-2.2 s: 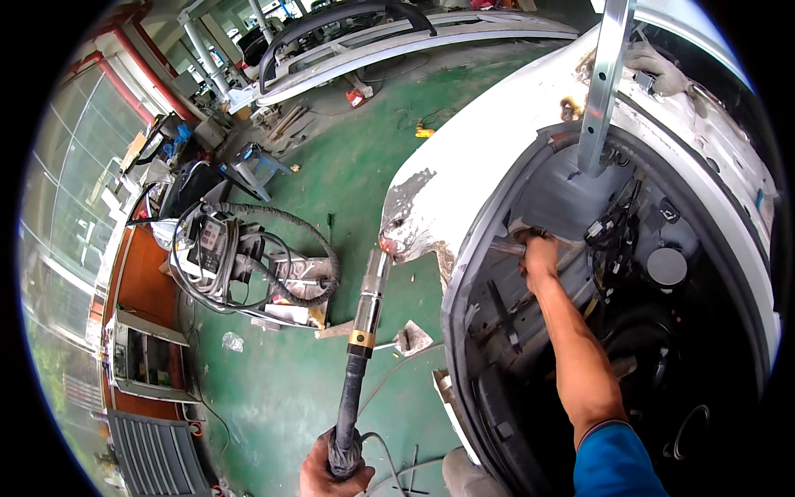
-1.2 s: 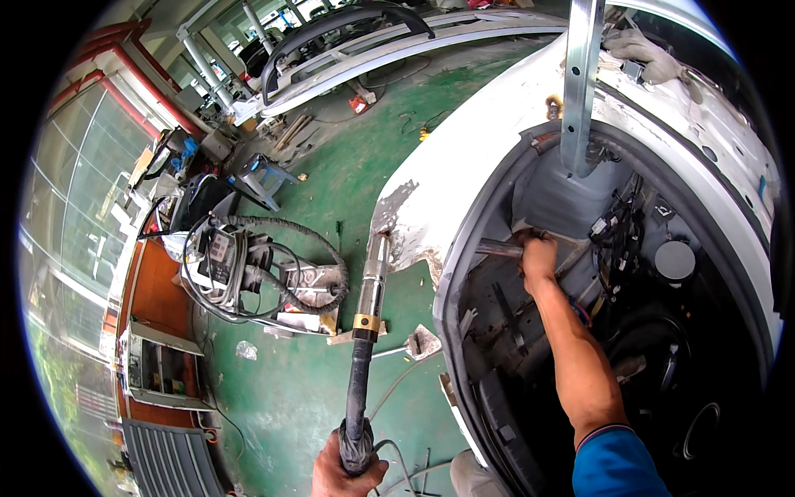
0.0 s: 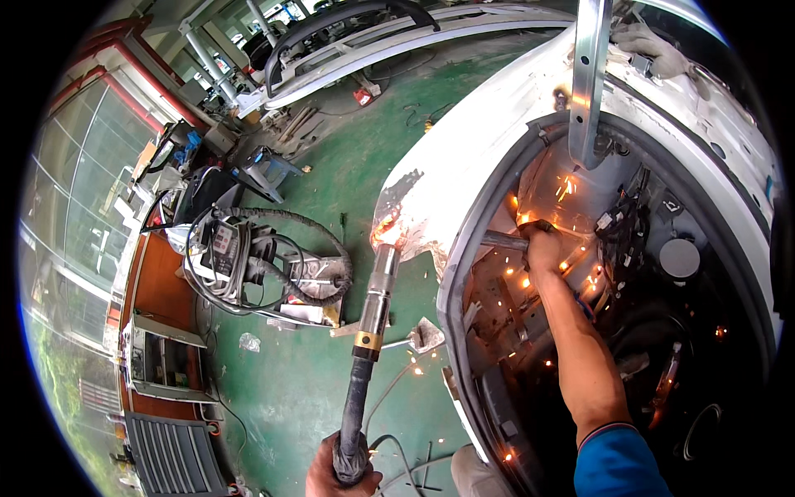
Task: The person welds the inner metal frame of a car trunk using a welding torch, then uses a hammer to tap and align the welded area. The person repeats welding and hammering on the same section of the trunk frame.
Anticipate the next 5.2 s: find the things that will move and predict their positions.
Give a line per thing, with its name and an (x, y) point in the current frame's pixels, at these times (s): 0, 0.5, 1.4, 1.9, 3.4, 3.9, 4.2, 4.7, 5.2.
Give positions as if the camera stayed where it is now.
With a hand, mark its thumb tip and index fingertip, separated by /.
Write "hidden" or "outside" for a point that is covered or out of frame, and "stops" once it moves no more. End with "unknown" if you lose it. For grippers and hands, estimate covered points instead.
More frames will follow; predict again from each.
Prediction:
welding torch: (364, 360) (357, 341) (358, 334) (369, 357) (365, 339) (362, 339) (352, 348) (356, 349) (359, 341)
left hand: (378, 470)/(357, 440) (374, 461)/(354, 422) (373, 466)/(359, 441) (379, 472)/(359, 444) (393, 459)/(374, 431) (387, 458)/(373, 449) (381, 465)/(359, 438) (377, 467)/(356, 432) (382, 461)/(363, 427)

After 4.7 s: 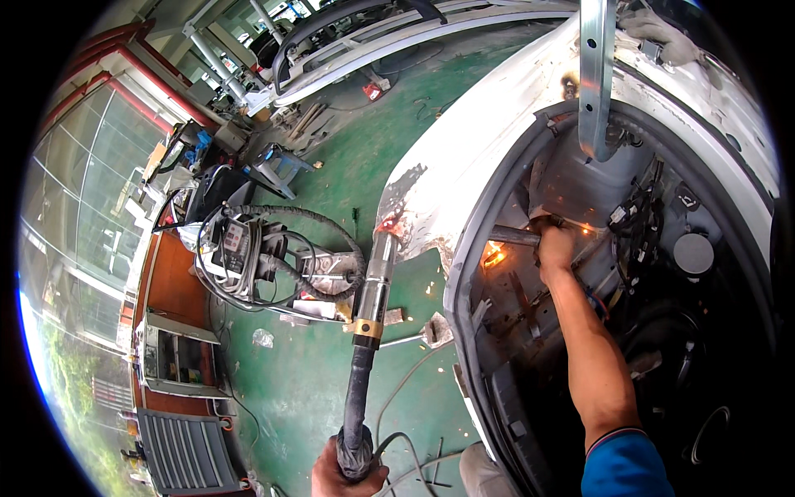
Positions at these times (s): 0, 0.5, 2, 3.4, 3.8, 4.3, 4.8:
welding torch: (364, 348) (367, 340) (337, 379) (313, 377) (341, 377) (367, 399) (447, 475)
hammer with metal handle: (517, 236) (517, 236) hidden (562, 244) (571, 286) (606, 385) (615, 379)
left hand: (383, 466)/(363, 431) (388, 460)/(370, 426) (363, 474)/(344, 461) (317, 454)/(299, 418) (313, 434)/(311, 397) (318, 418)/(334, 384) (342, 478)/(369, 435)
right hand: (537, 223)/(536, 226) (538, 223)/(536, 227) (541, 221)/(536, 222) (554, 218)/(551, 220) (617, 291)/(607, 294) (635, 417)/(646, 410) (314, 456)/(346, 443)

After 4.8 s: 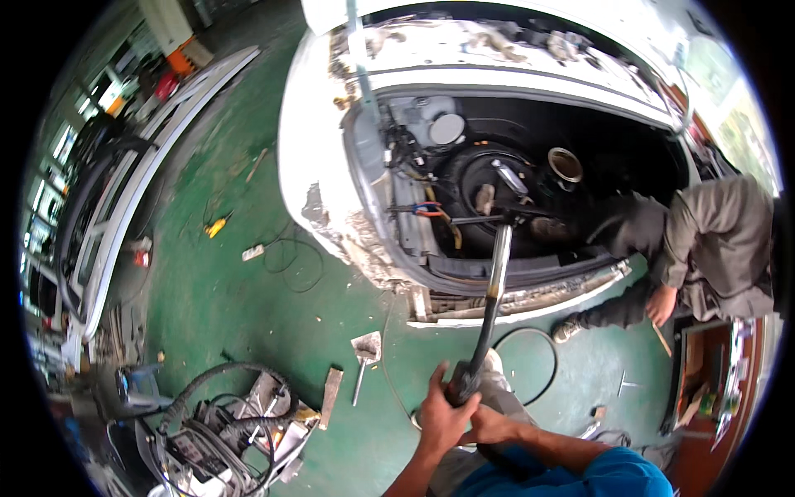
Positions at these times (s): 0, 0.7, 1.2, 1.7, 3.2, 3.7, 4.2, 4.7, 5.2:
welding torch: (491, 311) (556, 220) (554, 210) (552, 197) (543, 211) stops
hammer with metal handle: (476, 220) (476, 220) (476, 220) (476, 220) (456, 194) (417, 202) (371, 207) (363, 215) (362, 217)
left hand: (476, 397)/(441, 368) (407, 387)/(394, 370) (387, 358)/(381, 344) (362, 364)/(358, 355) (320, 146)/(293, 134) (328, 145)/(301, 129) (323, 148)/(299, 133) stops
right hand: (450, 437)/(443, 401) (548, 264)/(552, 266) (548, 262)/(558, 262) (532, 238)/(541, 232) (460, 216)/(454, 219) (419, 215)/(422, 215) (376, 218)/(363, 212) (376, 218)/(360, 220) (373, 219)/(366, 222)

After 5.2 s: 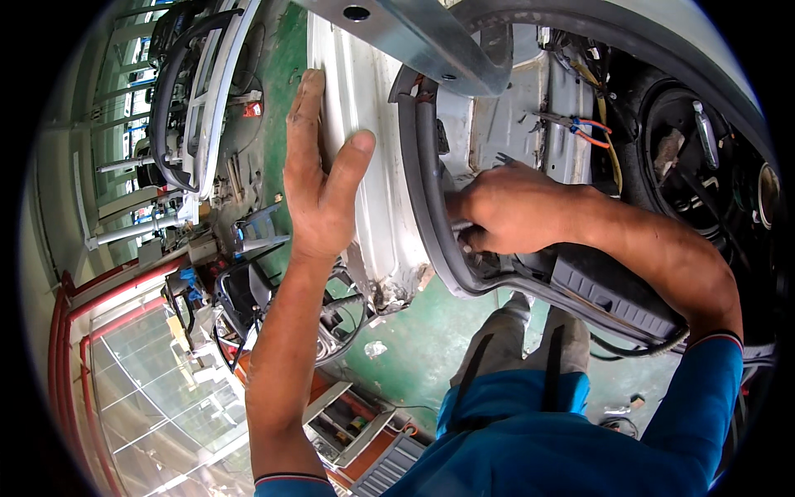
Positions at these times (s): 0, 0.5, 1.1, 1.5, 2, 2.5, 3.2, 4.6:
hammer with metal handle: (465, 224) (568, 189) (572, 184) (574, 194) (570, 191) (565, 183) (559, 171) (558, 169)
right hand: (481, 234)/(473, 221) (488, 232)/(485, 228) (490, 228)/(490, 227) (486, 235)/(489, 234) (490, 232)/(493, 231) (489, 233)/(494, 229) (488, 213)/(491, 209) (486, 223)/(487, 217)

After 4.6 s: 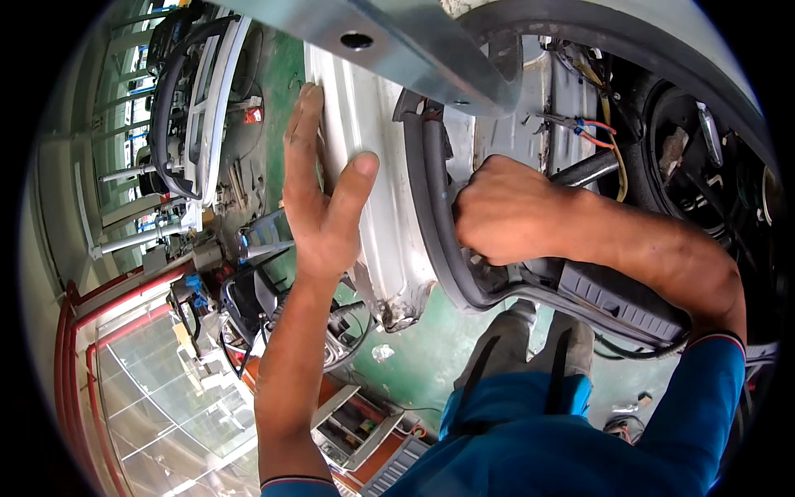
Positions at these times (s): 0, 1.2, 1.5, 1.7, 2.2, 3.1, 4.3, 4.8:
right hand: (493, 234)/(494, 228) (483, 180)/(480, 173) (504, 224)/(502, 219) (482, 222)/(481, 216) (493, 220)/(490, 214) (491, 231)/(491, 223) (486, 217)/(487, 211) (488, 238)/(497, 233)

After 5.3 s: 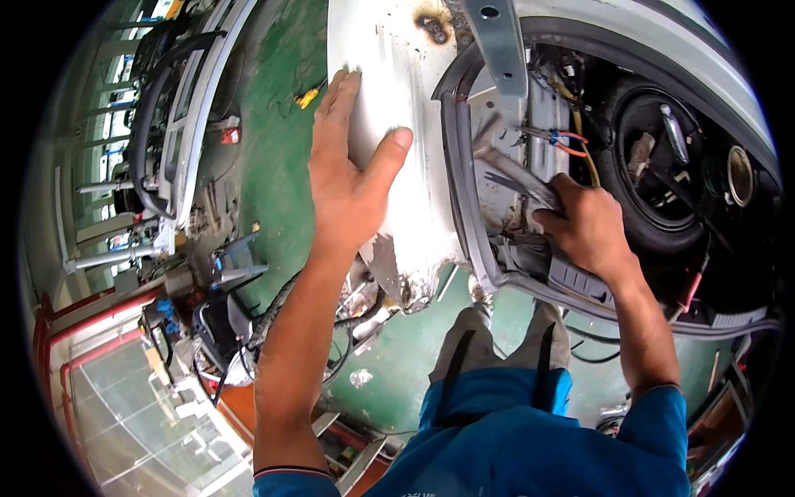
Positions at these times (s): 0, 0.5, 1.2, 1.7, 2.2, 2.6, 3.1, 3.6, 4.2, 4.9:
hammer with metal handle: (539, 191) (578, 338) (521, 349) (488, 349) (462, 335) (452, 331) (462, 329) (460, 330) (454, 321) (466, 321)
left hand: (403, 133)/(350, 79) (420, 174)/(363, 102) (415, 171)/(362, 101) (390, 146)/(345, 86) (390, 148)/(349, 86) stops
right hand: (545, 216)/(562, 201) (571, 340)/(560, 328) (505, 355)/(506, 352) (479, 370)/(487, 352) (450, 356)/(457, 343) (434, 352)/(445, 336) (442, 347)/(450, 344) (436, 348)/(445, 340) (437, 339)/(447, 333) (444, 337)/(454, 331)

